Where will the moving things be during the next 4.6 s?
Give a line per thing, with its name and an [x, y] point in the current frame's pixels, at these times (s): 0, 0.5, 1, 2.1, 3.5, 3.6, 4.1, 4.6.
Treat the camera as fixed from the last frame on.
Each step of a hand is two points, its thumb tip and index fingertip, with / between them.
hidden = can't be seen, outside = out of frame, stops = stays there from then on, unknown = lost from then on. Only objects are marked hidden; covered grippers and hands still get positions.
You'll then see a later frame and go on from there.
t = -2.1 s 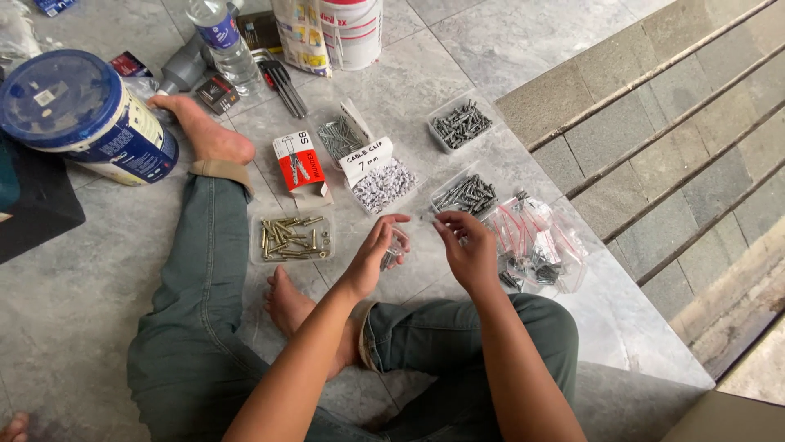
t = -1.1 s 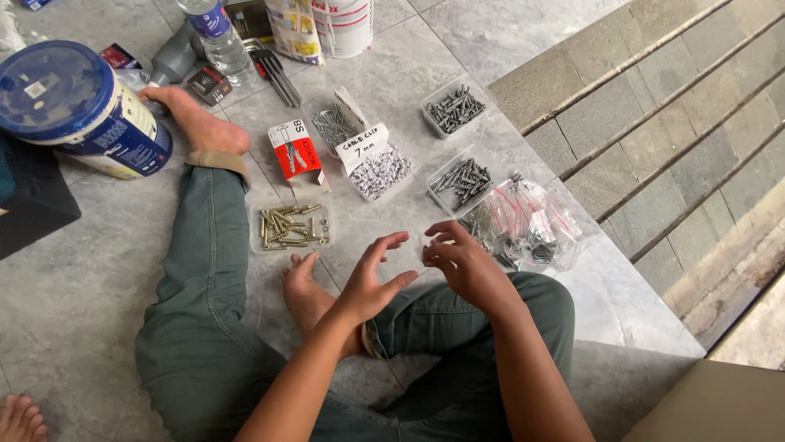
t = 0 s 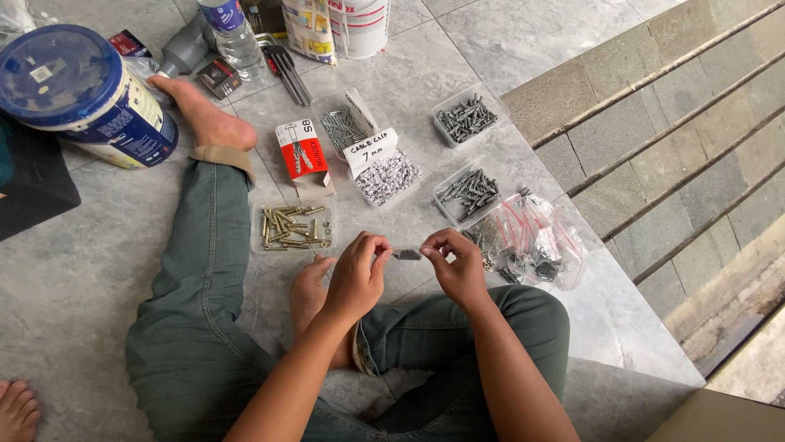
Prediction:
left hand: [388, 249]/[389, 250] [414, 252]/[413, 254] [411, 247]/[412, 247] [406, 243]/[400, 249] [407, 244]/[401, 250] [407, 244]/[403, 251] [408, 244]/[410, 244] [407, 250]/[408, 248]

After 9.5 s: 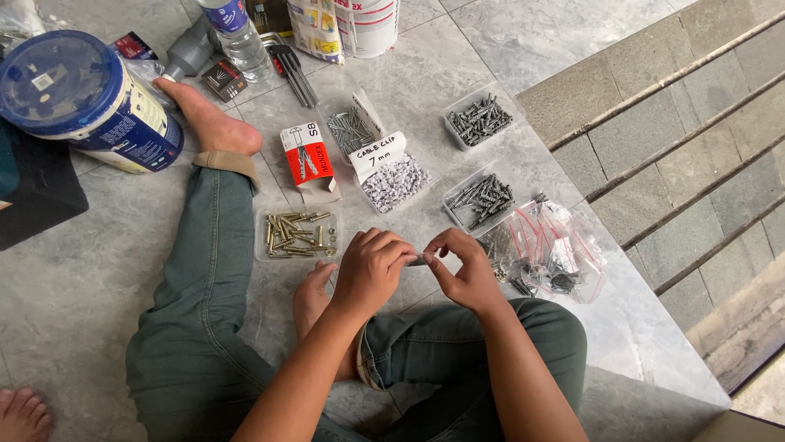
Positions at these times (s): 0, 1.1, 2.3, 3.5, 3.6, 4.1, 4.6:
small clear zip bag of dark fasteners: [417, 260] [420, 267] [453, 279] hidden hidden hidden hidden
left hand: [414, 253]/[412, 257] [412, 265]/[403, 265] [375, 305]/[374, 304] [382, 296]/[377, 296] [377, 296]/[373, 295] [373, 296]/[371, 291] [323, 235]/[318, 219]
right hand: [423, 256]/[426, 256] [424, 269]/[425, 265] [445, 297]/[455, 272] [500, 251]/[511, 250] [501, 248]/[512, 242] [497, 238]/[499, 229] [470, 244]/[469, 237]

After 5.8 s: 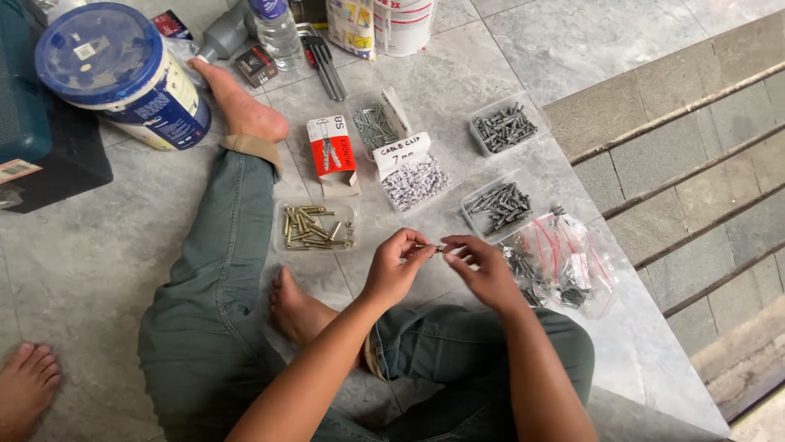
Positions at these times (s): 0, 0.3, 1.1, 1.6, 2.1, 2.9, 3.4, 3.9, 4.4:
gold bolt: [432, 247] [444, 243] [441, 246] [437, 248] [433, 249] [413, 245] [415, 251] [419, 252] [428, 247]
left hand: [434, 251]/[428, 246] [441, 246]/[442, 244] [435, 245]/[434, 255] [426, 244]/[426, 262] [429, 244]/[429, 244] [403, 238]/[405, 266] [404, 245]/[408, 272] [408, 247]/[412, 270] [417, 244]/[412, 262]
right hand: [447, 259]/[444, 242] [443, 247]/[444, 237] [441, 248]/[441, 244] [437, 248]/[439, 245] [436, 253]/[437, 248] [435, 256]/[436, 248] [437, 258]/[438, 254] [438, 239]/[435, 234] [425, 254]/[426, 248]

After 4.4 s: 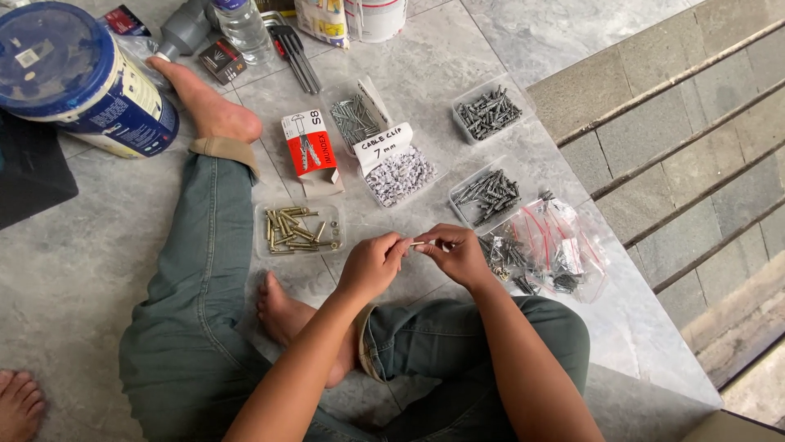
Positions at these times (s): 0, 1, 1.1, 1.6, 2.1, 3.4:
gold bolt: [417, 243] [408, 252] stops
left hand: [405, 240]/[402, 259] [394, 263]/[395, 261] [395, 262]/[395, 259] [378, 250]/[378, 243] [321, 235]/[316, 233] [410, 225]/[409, 225]
right hand: [415, 248]/[415, 242] [418, 256]/[416, 250] [416, 258]/[415, 255] [415, 262]/[413, 254] [411, 262]/[411, 252] [420, 229]/[417, 225]

